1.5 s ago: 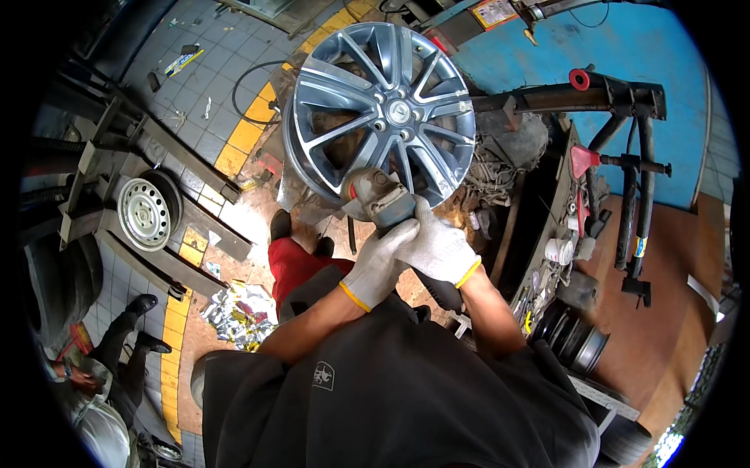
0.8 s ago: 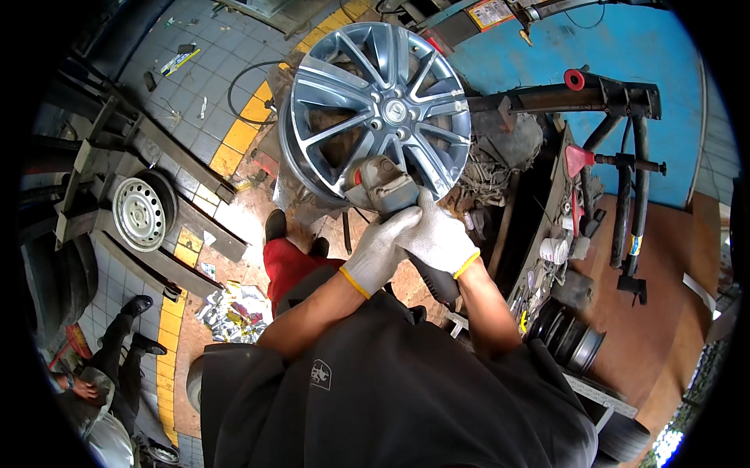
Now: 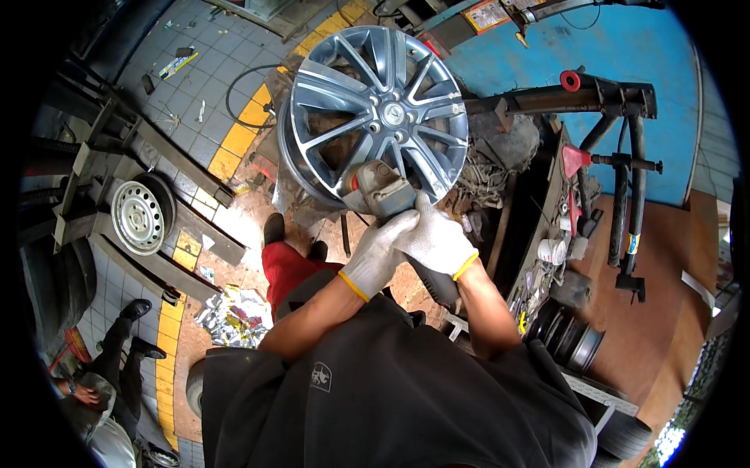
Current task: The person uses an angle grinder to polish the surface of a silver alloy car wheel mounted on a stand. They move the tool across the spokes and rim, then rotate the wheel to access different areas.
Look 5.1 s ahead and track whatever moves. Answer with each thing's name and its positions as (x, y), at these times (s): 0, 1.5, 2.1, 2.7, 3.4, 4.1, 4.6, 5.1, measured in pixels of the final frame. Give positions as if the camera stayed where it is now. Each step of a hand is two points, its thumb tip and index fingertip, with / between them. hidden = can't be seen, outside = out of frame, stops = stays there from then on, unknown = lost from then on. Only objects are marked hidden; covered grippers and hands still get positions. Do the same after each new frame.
angle grinder with red wire brush: (387, 193) (382, 195) (409, 227) (399, 262) (231, 302) (226, 311) (229, 305) (223, 289)
left hand: (410, 213)/(420, 204) (404, 215)/(416, 210) (419, 262)/(426, 256) (425, 308)/(415, 282) (270, 315)/(251, 294) (262, 327)/(232, 302) (260, 322)/(242, 305) (256, 316)/(242, 293)
right hand: (397, 237)/(418, 195) (394, 236)/(413, 201) (402, 271)/(429, 241) (385, 313)/(419, 264) (393, 208)/(413, 180) (305, 117)/(305, 86) (350, 201)/(331, 184) (422, 175)/(442, 161)

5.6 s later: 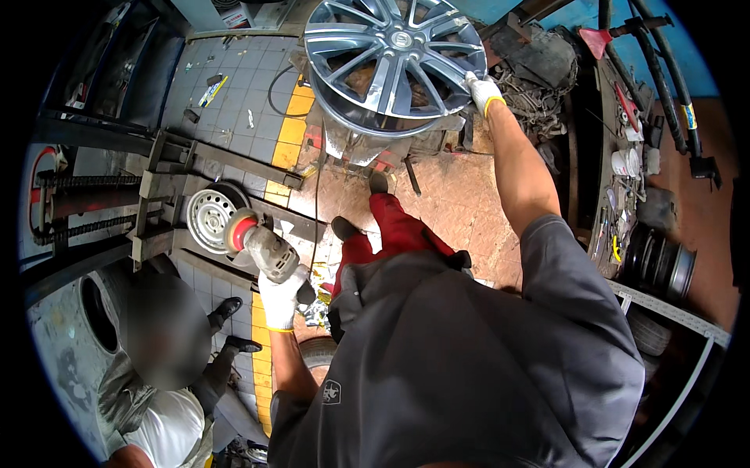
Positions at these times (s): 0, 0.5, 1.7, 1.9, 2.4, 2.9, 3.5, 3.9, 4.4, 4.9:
angle grinder with red wire brush: (270, 252) (269, 254) (285, 241) (279, 237) (291, 237) (288, 238) (306, 194) (349, 183) (443, 176) (460, 178)
left hand: (303, 270)/(286, 254) (302, 265)/(283, 249) (316, 258)/(298, 238) (312, 259)/(295, 239) (321, 257)/(304, 240) (319, 258)/(303, 238) (342, 218)/(329, 198) (376, 210)/(370, 194) (432, 197)/(441, 204) (451, 182)/(457, 189)
right hand: (465, 71)/(478, 76) (463, 78)/(469, 94) (473, 93)/(471, 103) (460, 101)/(457, 109) (444, 111)/(442, 116) (447, 106)/(437, 112) (347, 244)/(352, 198) (373, 236)/(384, 172) (439, 216)/(451, 183) (443, 210)/(466, 192)

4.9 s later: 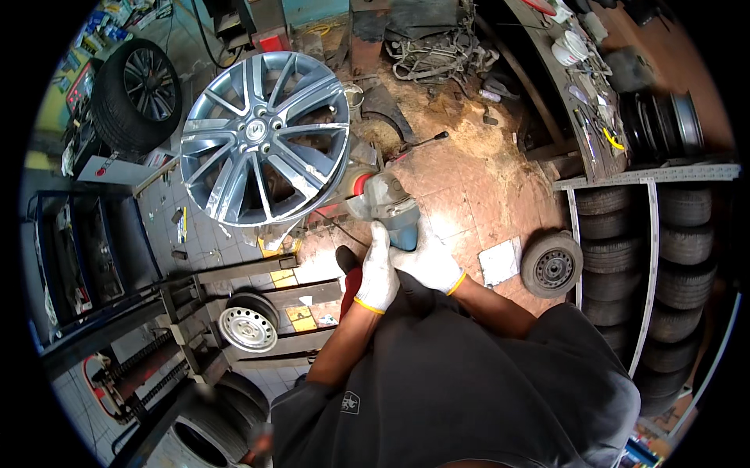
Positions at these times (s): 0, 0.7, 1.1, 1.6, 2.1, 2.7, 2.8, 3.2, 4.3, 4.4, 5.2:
angle grinder with red wire brush: (390, 206) (356, 206) (344, 198) (352, 195) (356, 186) (345, 182) (350, 182) (349, 182) (362, 186) stops
left hand: (378, 222)/(398, 214) (385, 222)/(390, 211) (371, 207)/(378, 198) (376, 194)/(388, 187) (382, 191)/(394, 185) (371, 186)/(382, 180) (375, 187)/(384, 180) (369, 184)/(384, 178) (388, 191)/(396, 182) stops
right hand: (389, 250)/(407, 212) (379, 251)/(385, 196) (372, 239)/(378, 183) (375, 223)/(386, 183) (380, 223)/(391, 179) (370, 219)/(378, 177) (373, 219)/(385, 177) (376, 217)/(385, 180) (392, 223)/(394, 173) stops

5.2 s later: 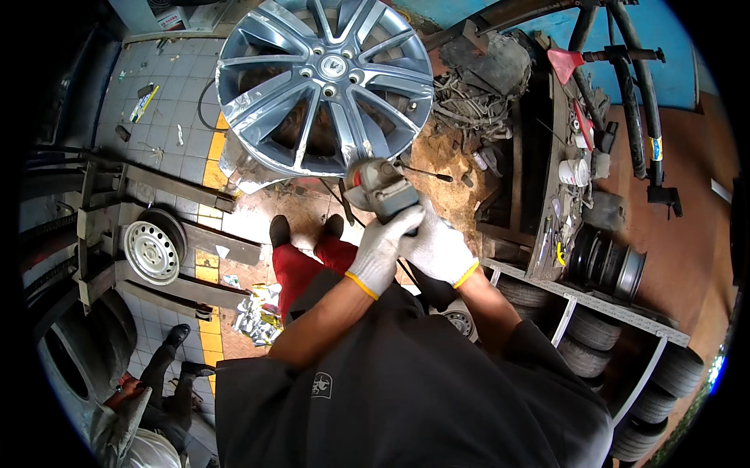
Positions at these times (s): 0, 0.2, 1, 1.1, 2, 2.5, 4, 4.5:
angle grinder with red wire brush: (386, 191) (388, 191) (394, 172) (390, 165) (385, 152) (384, 147) (390, 186) (389, 200)
left hand: (416, 210)/(418, 206) (416, 209)/(419, 205) (420, 186)/(426, 179) (420, 185)/(426, 177) (412, 166)/(419, 158) (413, 162)/(415, 152) (417, 202)/(419, 196) (417, 227)/(418, 219)
right hand: (400, 238)/(418, 194) (402, 239)/(421, 193) (411, 216)/(426, 161) (413, 215)/(426, 159) (405, 198)/(418, 149) (401, 194)/(419, 145) (401, 233)/(420, 185) (395, 250)/(420, 206)

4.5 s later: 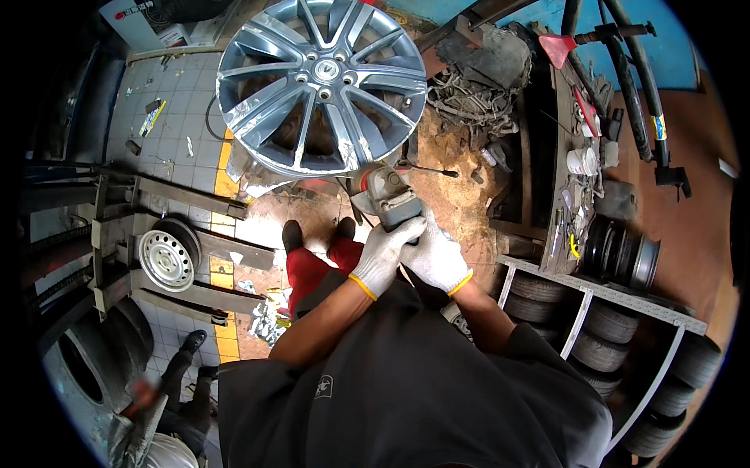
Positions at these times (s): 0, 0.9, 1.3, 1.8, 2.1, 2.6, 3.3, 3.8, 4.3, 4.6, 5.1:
angle grinder with red wire brush: (390, 197) (396, 193) (394, 191) (391, 198) (384, 200) (373, 209) (336, 199) (335, 192) (331, 188) (329, 188) (321, 192)
left hand: (419, 222)/(420, 214) (425, 214)/(424, 210) (421, 218)/(415, 211) (419, 224)/(415, 218) (417, 228)/(410, 223) (405, 240)/(396, 233) (354, 236)/(340, 223) (347, 229)/(337, 216) (343, 229)/(331, 213) (340, 230)/(328, 211) (335, 233)/(321, 214)
right hand: (399, 246)/(422, 201) (402, 234)/(422, 205) (397, 240)/(415, 206) (391, 247)/(412, 205) (388, 251)/(408, 206) (366, 261)/(385, 222) (311, 237)/(331, 213) (310, 225)/(324, 205) (301, 224)/(318, 205) (298, 225)/(315, 204) (293, 227)/(307, 210)

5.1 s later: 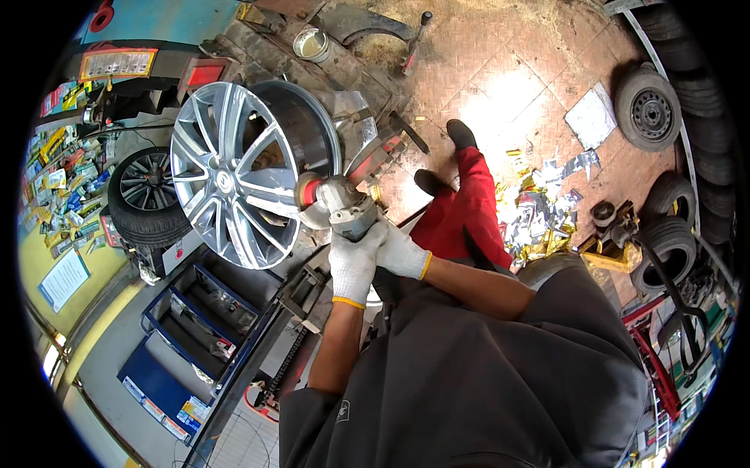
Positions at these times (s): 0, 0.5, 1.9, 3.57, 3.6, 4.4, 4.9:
angle grinder with red wire brush: (343, 206) (337, 206) (327, 163) (338, 146) (342, 146) (333, 186) (339, 177)
left hand: (380, 227)/(364, 217) (376, 227)/(359, 218) (367, 172)/(362, 166) (378, 159)/(374, 145) (379, 159)/(375, 144) (356, 187)/(362, 166) (348, 180)/(358, 154)
right hand: (356, 250)/(359, 218) (348, 253)/(348, 214) (346, 209)/(347, 167) (375, 193)/(372, 142) (379, 192)/(374, 139) (384, 215)/(353, 150) (384, 208)/(361, 143)

